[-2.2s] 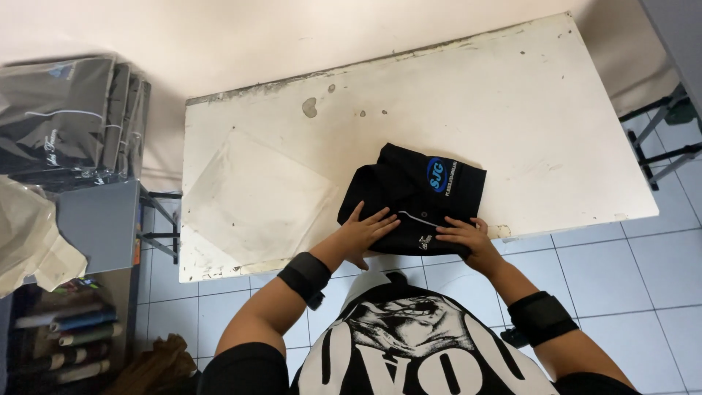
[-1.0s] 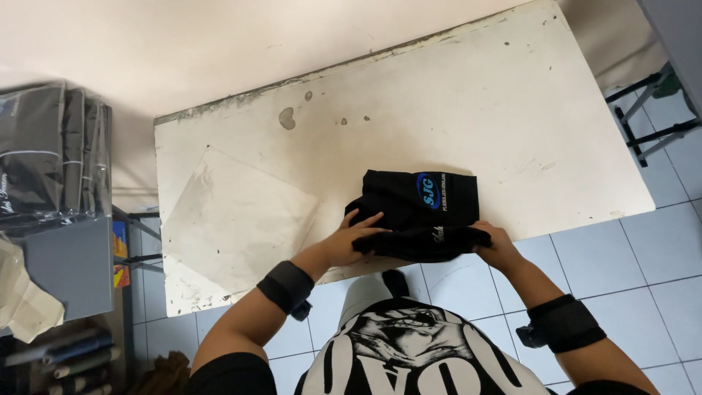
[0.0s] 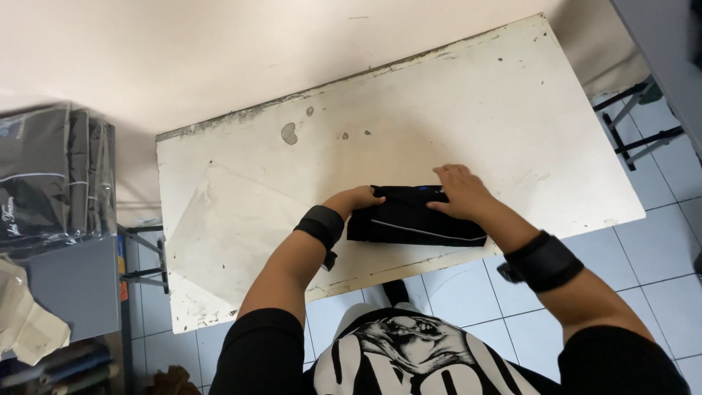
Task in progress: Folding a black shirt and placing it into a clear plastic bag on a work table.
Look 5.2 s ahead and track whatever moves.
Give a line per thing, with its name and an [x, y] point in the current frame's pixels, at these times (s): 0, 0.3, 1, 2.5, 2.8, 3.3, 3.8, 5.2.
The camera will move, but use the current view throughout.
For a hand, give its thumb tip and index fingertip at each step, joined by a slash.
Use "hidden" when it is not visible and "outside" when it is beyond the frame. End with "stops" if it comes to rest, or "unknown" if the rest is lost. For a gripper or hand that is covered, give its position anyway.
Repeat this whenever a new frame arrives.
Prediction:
black shirt with blue logo: [415, 217] [411, 217] [408, 231] [333, 183] [387, 193] [382, 261] [391, 259] [492, 304]
clear plastic bag: [236, 233] [236, 233] [235, 247] [229, 257] [264, 247] [304, 211] [356, 183] [381, 231]
left hand: [385, 200]/[374, 197] [376, 189]/[365, 184] [291, 287]/[280, 268] [300, 302]/[302, 276] [293, 278]/[294, 268] [343, 244]/[341, 221] [355, 193]/[376, 164] [367, 256]/[360, 249]
right hand: [432, 207]/[434, 171] [410, 215]/[404, 185] [404, 227]/[399, 210] [337, 171]/[334, 178] [390, 178]/[377, 187] [389, 242]/[378, 249] [405, 245]/[386, 256] [508, 304]/[504, 283]

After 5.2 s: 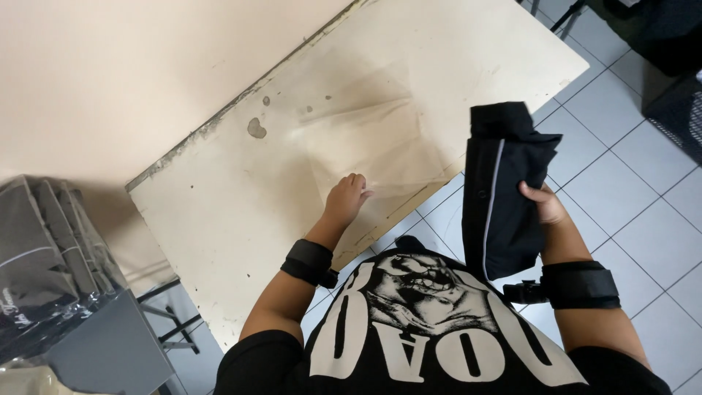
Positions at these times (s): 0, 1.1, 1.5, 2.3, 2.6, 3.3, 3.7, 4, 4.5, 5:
black shirt with blue logo: [505, 193] [448, 217] [443, 208] [400, 211] [382, 175] [371, 133] [358, 126] [338, 150] [308, 163] [306, 156]
clear plastic bag: [373, 148] [365, 141] [382, 131] [345, 132] [363, 140] [372, 100] [359, 86] [322, 125] [280, 122] [277, 126]
left hand: [371, 192]/[361, 188] [391, 177]/[389, 169] [384, 181]/[387, 167] [377, 164]/[373, 158] [419, 208]/[419, 204] [369, 186]/[340, 128] [325, 183]/[311, 143] [276, 163]/[328, 149] [285, 169]/[331, 157] [262, 199]/[296, 186]
right hand: [520, 183]/[509, 171] [446, 204]/[447, 199] [447, 191]/[445, 188] [388, 198]/[393, 192] [384, 173]/[394, 173] [388, 110]/[360, 118] [372, 95]/[361, 102] [327, 108]/[328, 111] [326, 113]/[311, 76] [304, 266]/[264, 203]

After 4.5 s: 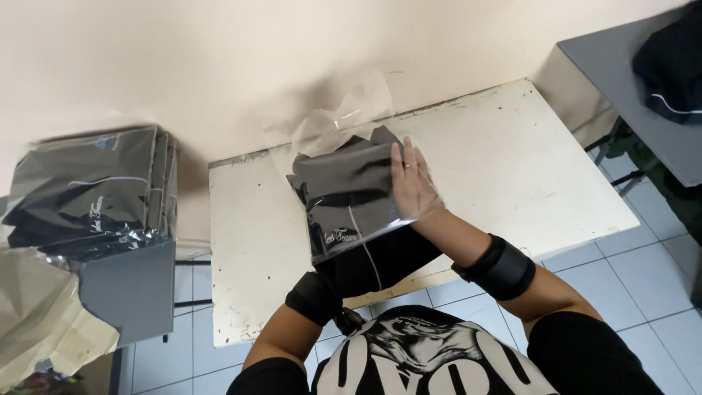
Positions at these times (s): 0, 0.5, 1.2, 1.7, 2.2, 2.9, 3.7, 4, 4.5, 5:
black shirt with blue logo: [362, 211] [364, 204] [373, 228] [372, 239] [358, 262] [363, 254] [345, 183] [360, 231] stops
clear plastic bag: [353, 170] [351, 173] [369, 212] [368, 221] [350, 242] [357, 242] [346, 184] [361, 234] stops
left hand: [346, 208]/[385, 212] [314, 226]/[345, 226] [346, 218]/[365, 221] [350, 236]/[360, 238] [286, 283]/[316, 278] [300, 266]/[308, 256] [312, 239]/[312, 226] [338, 326]/[334, 312] [309, 328]/[302, 321] [333, 296]/[326, 290]
right hand: [399, 175]/[398, 145] [338, 294]/[328, 227] [353, 277]/[346, 253] [421, 249]/[415, 218] [404, 257]/[400, 248] [408, 209]/[399, 211] [413, 198]/[401, 196] [440, 291]/[423, 284] [448, 271]/[446, 267] [427, 271]/[429, 259]

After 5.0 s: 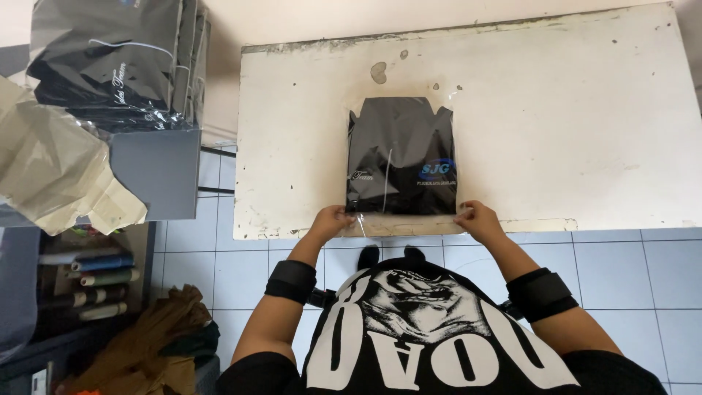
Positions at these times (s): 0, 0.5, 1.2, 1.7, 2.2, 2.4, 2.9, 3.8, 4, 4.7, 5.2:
black shirt with blue logo: [401, 158] [401, 162] [438, 178] [423, 203] [406, 212] [405, 210] [402, 208] [397, 200] [392, 189] [364, 181] [360, 181]
clear plastic bag: [401, 162] [403, 164] [437, 181] [430, 203] [413, 212] [412, 210] [411, 208] [408, 202] [400, 190] [366, 182] [363, 183]
left hand: [352, 217]/[346, 209] [355, 232]/[348, 224] [356, 182]/[353, 187] [334, 204]/[328, 201] [352, 150]/[350, 154] [345, 148]/[344, 153] [362, 154]/[347, 152] [374, 176]/[378, 143] [371, 164]/[371, 133] [413, 229]/[414, 202] [424, 227]/[426, 211]
right hand: [456, 219]/[463, 206] [470, 211]/[475, 207] [420, 257]/[405, 228] [500, 202]/[497, 192] [473, 174]/[484, 177] [482, 161]/[491, 165] [491, 152]/[487, 158] [476, 183]/[468, 183] [455, 197]/[446, 187] [394, 200]/[386, 175] [387, 194]/[385, 169]

